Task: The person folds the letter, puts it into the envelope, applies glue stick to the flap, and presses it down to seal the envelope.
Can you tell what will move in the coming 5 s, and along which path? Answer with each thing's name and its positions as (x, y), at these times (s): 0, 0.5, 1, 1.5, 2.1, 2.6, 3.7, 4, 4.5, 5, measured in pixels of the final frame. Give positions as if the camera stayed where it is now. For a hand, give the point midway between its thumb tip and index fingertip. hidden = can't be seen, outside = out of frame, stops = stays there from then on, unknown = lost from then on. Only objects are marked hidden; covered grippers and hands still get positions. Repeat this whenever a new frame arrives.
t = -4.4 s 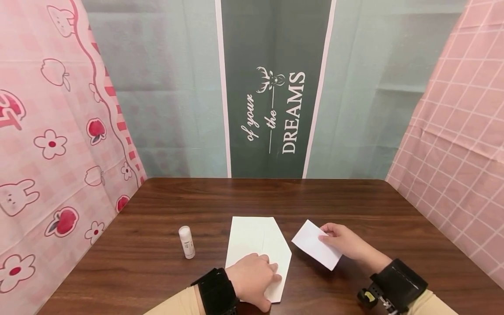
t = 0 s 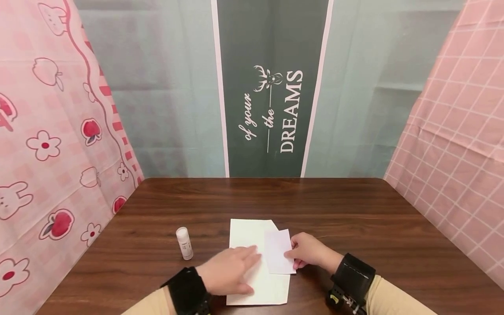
folded white letter: (280, 252) (281, 252) (286, 252) (291, 251) (290, 252) (289, 253) (286, 255) stops
white envelope: (257, 260) (259, 262) (264, 263) (270, 261) stops
left hand: (262, 278) (239, 271) (243, 273) (250, 272) unknown
right hand: (293, 260) (295, 260) (299, 260) (304, 258) (301, 261) (300, 263) (296, 264) stops

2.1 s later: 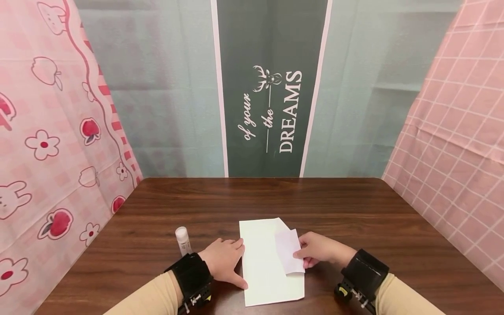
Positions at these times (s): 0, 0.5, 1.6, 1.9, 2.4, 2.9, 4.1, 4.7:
right hand: (300, 260) (300, 262) (295, 263) (294, 264) (293, 264) (292, 265) (289, 261) (284, 260)

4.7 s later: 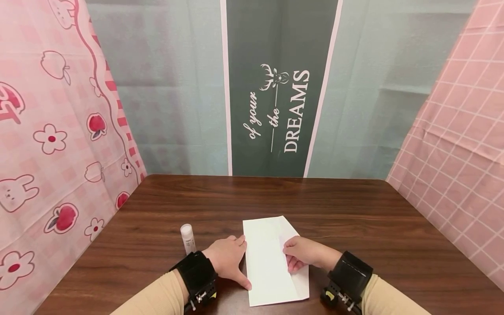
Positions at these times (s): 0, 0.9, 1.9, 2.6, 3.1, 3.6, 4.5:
right hand: (289, 260) (286, 259) (285, 261) (285, 262) (284, 262) (283, 263) (288, 273)

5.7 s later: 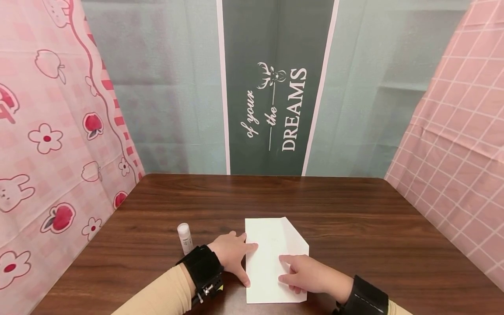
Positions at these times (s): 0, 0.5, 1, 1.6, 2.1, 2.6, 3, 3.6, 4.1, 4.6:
white glue stick: (186, 241) (186, 241) (186, 241) (187, 242) (199, 241) (247, 251) (260, 251) (259, 254) (264, 253) (264, 255)
translucent glue stick cap: (184, 228) (184, 228) (184, 229) (185, 230) (194, 233) (236, 244) (249, 248) (248, 252) (231, 248) (207, 246)
left hand: (260, 270) (256, 269) (232, 235) (193, 232) (200, 241) (243, 251) (256, 254) (254, 260) (241, 253) (215, 249)
right hand: (283, 274) (282, 277) (282, 279) (282, 275) (275, 265) (261, 256) (264, 261) (263, 264) (270, 262) (270, 264)

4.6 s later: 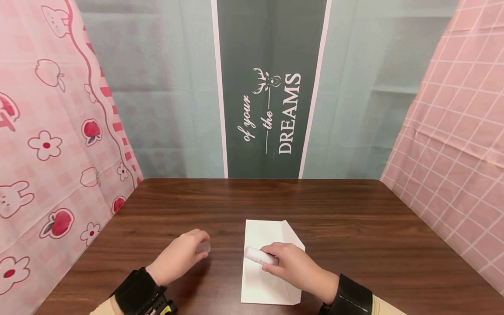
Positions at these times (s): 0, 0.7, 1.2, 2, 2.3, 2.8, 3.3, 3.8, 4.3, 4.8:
white glue stick: (261, 256) (260, 258) (260, 253) (256, 233) (253, 231) (251, 229) stops
translucent glue stick cap: (204, 248) (180, 251) (178, 253) stops
left hand: (212, 252) (185, 258) (203, 244) (262, 232) (258, 230) stops
right hand: (266, 265) (265, 266) (264, 262) (267, 249) (268, 251) (268, 244) stops

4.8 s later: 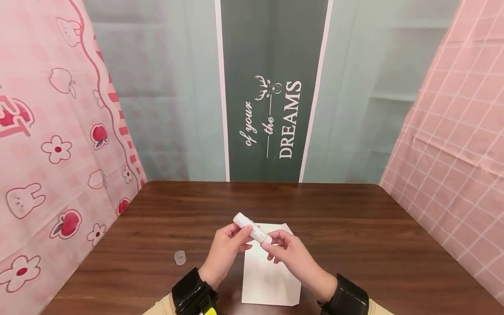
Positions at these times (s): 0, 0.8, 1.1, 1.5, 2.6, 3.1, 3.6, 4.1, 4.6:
right hand: (268, 246) (271, 248) (273, 248) (270, 248) (277, 252) (276, 251) (278, 252) (276, 251) (276, 247)

